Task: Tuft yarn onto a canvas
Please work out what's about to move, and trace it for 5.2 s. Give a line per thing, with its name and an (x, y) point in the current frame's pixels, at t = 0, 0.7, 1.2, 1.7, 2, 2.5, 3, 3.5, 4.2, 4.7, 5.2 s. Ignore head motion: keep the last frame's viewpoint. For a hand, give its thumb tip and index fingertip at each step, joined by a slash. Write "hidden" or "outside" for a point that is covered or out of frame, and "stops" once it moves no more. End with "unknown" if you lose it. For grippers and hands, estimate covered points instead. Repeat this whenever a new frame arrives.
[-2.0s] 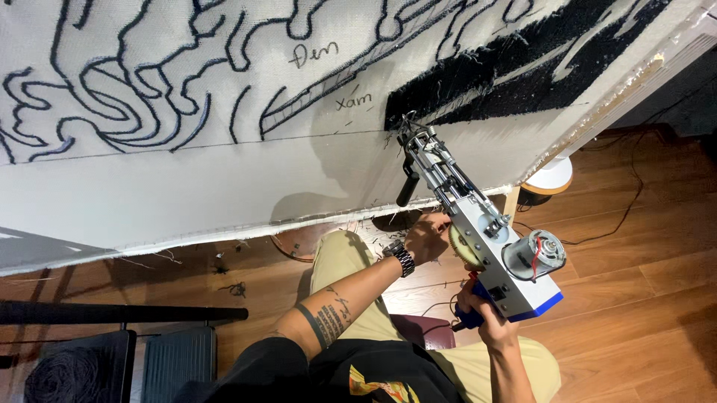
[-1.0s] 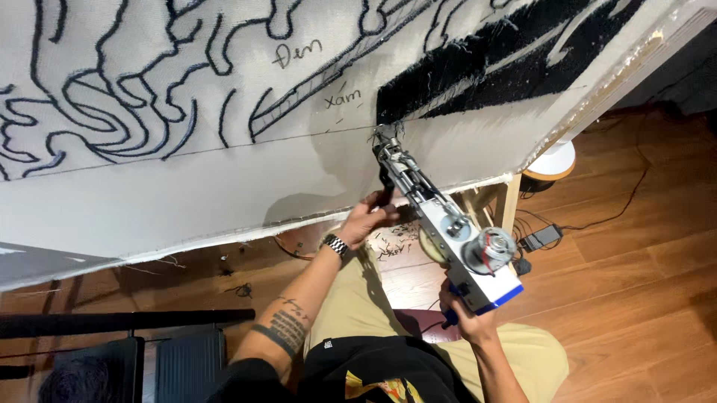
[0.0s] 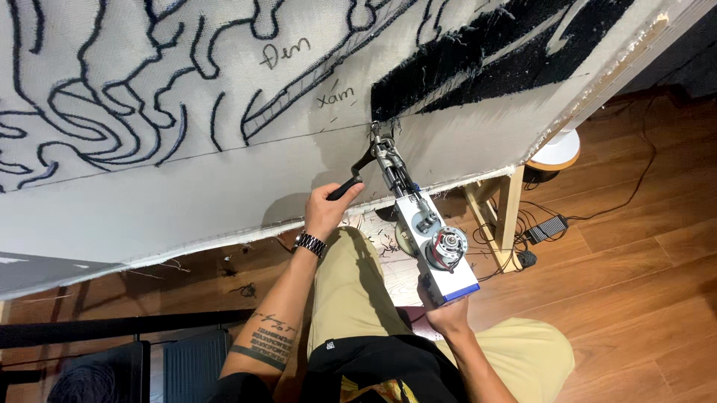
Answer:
white and blue tufting gun: (420, 217) (412, 205) (403, 186) (403, 180) (403, 175) (406, 170) (408, 162) (422, 171) (475, 208) (488, 215) (483, 220)
left hand: (361, 186)/(349, 204) (357, 171)/(344, 187) (348, 152)/(329, 160) (346, 143)/(325, 153) (346, 139)/(323, 149) (344, 131)/(321, 142) (344, 123)/(321, 134) (352, 131)/(331, 139) (392, 130)/(393, 116) (387, 113)/(390, 105) (380, 153)/(378, 139)
right hand: (414, 285)/(422, 276) (410, 272)/(415, 266) (400, 248)/(405, 239) (399, 239)/(404, 228) (400, 235)/(406, 228) (403, 234)/(407, 230) (408, 232)/(413, 228) (417, 239)/(426, 225) (474, 279)/(475, 280) (484, 288)/(486, 279) (482, 293)/(483, 283)

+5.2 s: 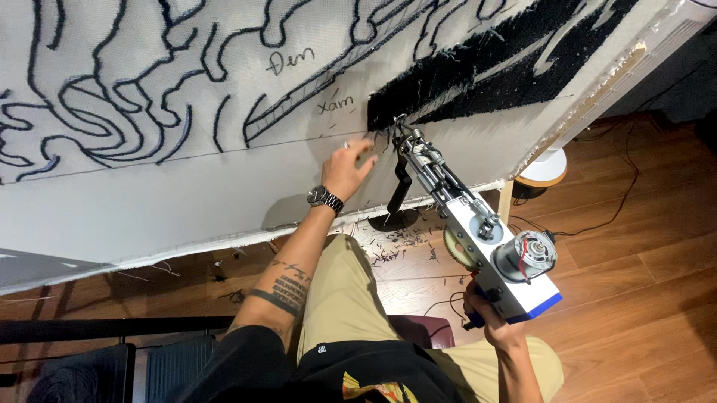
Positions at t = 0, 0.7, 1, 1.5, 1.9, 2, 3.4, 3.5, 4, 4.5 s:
white and blue tufting gun: (474, 224) (448, 223) (459, 226) (458, 227) (451, 226) (444, 224) (409, 222) (409, 221) (407, 218) (398, 203)
left hand: (377, 158)/(375, 145) (396, 247)/(397, 226) (421, 199)/(431, 212) (435, 231)/(432, 231) (419, 218)/(407, 198) (407, 213)/(398, 195) (330, 173)/(339, 174) (330, 173)/(339, 174) (330, 170)/(339, 170) (323, 151)/(332, 151)
right hand: (471, 294)/(472, 285) (450, 293)/(450, 278) (457, 297)/(458, 271) (455, 298)/(455, 289) (447, 296)/(446, 275) (443, 297)/(441, 274) (406, 287)/(409, 269) (406, 288)/(409, 269) (405, 284)/(407, 275) (396, 267)/(397, 267)

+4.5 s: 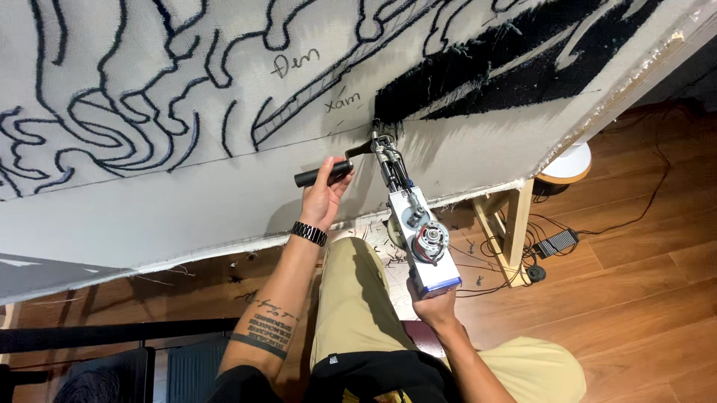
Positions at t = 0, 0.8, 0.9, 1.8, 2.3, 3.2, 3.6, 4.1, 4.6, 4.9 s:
white and blue tufting gun: (410, 212) (402, 203) (401, 203) (403, 192) (407, 185) (415, 171) (445, 193) (482, 222) (483, 219) (488, 225)
left hand: (332, 159)/(341, 158) (322, 150)/(333, 147) (322, 149)/(332, 147) (320, 138)/(330, 135) (319, 128)/(329, 125) (318, 116)/(327, 111) (362, 162)/(348, 143) (377, 139)/(375, 138) (381, 124)/(376, 108) (389, 131)/(389, 126)
right hand: (409, 277)/(410, 278) (400, 260)/(403, 255) (399, 260)/(403, 254) (395, 247)/(404, 241) (406, 243)/(411, 238) (410, 233)/(420, 233) (433, 263)/(440, 265) (479, 292)/(481, 280) (481, 295)/(483, 281) (484, 302)/(486, 288)

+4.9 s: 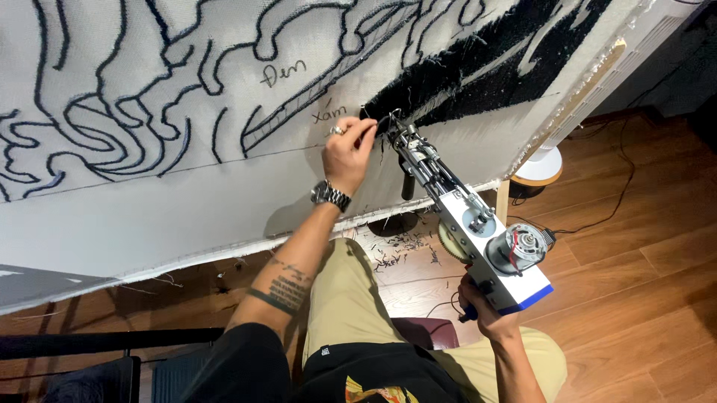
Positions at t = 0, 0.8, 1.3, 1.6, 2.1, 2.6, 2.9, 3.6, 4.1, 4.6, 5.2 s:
white and blue tufting gun: (466, 214) (473, 227) (482, 228) (481, 229) (483, 232) (487, 234) (488, 237) (495, 239) (499, 242) (490, 235) (478, 241)
left hand: (373, 129)/(373, 125) (359, 109)/(361, 104) (374, 136)/(371, 118) (369, 99)/(362, 67) (394, 133)/(405, 99) (384, 102)/(419, 80) (381, 145)/(402, 119) (454, 66)/(490, 26) (388, 164)/(415, 145) (437, 239)/(429, 233) (447, 233)/(447, 250)
right hand: (465, 285)/(467, 273) (470, 298)/(471, 284) (478, 299)/(480, 286) (478, 300)/(479, 288) (482, 304)/(481, 284) (485, 308)/(487, 292) (486, 312)/(486, 289) (491, 316)/(490, 290) (498, 322)/(494, 295) (489, 313)/(485, 290) (478, 320)/(476, 300)

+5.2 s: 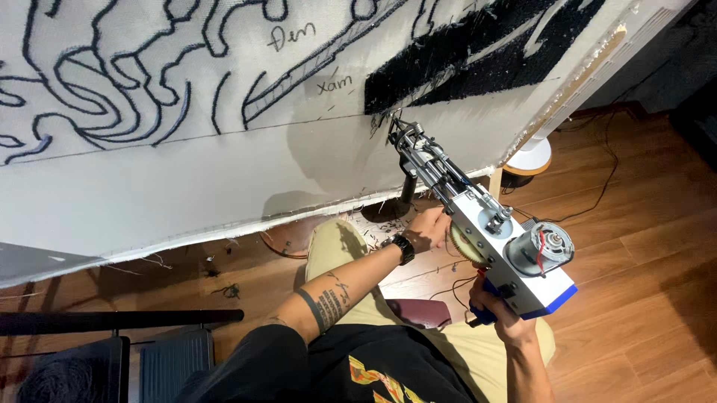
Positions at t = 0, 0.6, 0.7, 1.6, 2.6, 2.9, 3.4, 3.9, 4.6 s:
white and blue tufting gun: (481, 218) (478, 216) (477, 216) (476, 212) (429, 217) (408, 213) (403, 208) (403, 207) (399, 199)
left hand: (448, 212)/(448, 229) (447, 215)/(446, 239) (447, 215)/(446, 240) (445, 226)/(436, 221) (364, 182)/(352, 198) (346, 173)/(335, 188) (344, 170)/(332, 183) (343, 169)/(332, 182) (340, 159)/(328, 171)
right hand: (481, 293)/(479, 274) (474, 290)/(478, 286) (475, 290)/(475, 277) (476, 290)/(471, 269) (418, 278)/(421, 287) (405, 268)/(408, 260) (401, 267)/(406, 254) (401, 266)/(406, 254) (397, 255)/(401, 248)

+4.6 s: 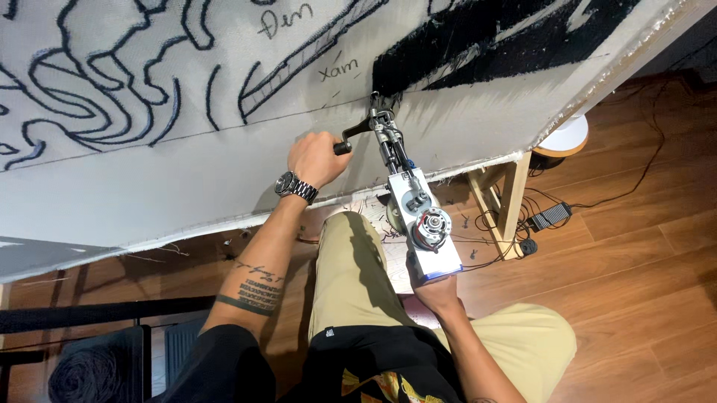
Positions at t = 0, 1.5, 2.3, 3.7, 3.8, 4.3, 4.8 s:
white and blue tufting gun: (411, 196) (406, 160) (411, 148) (474, 210) (474, 216) (471, 226) (400, 218)
left hand: (347, 152)/(334, 166) (332, 116)/(328, 129) (332, 105)/(326, 117) (414, 178)/(390, 188) (415, 188)/(402, 193) (415, 180)/(404, 184) (371, 172)/(368, 177)
right hand: (408, 255)/(413, 247) (401, 222)/(406, 218) (414, 215)/(419, 211) (473, 283)/(474, 273) (472, 289)/(475, 286) (467, 300)/(470, 302) (431, 332)/(423, 293)

